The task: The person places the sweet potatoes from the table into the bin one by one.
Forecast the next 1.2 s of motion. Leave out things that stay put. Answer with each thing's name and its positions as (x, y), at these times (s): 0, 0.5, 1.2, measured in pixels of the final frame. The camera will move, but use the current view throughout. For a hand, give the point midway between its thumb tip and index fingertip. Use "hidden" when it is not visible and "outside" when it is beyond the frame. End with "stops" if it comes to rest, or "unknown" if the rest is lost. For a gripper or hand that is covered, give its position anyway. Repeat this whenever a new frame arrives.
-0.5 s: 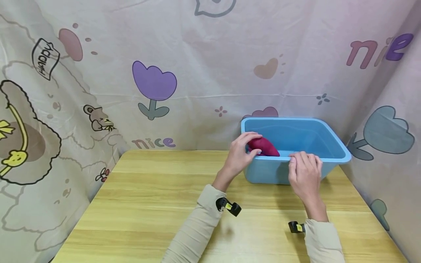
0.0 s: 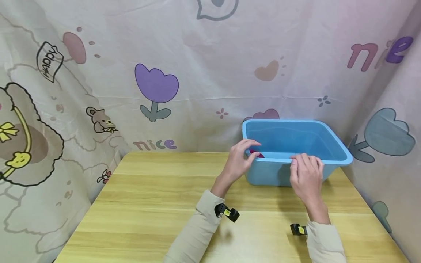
left hand: (257, 150) (244, 154) unknown

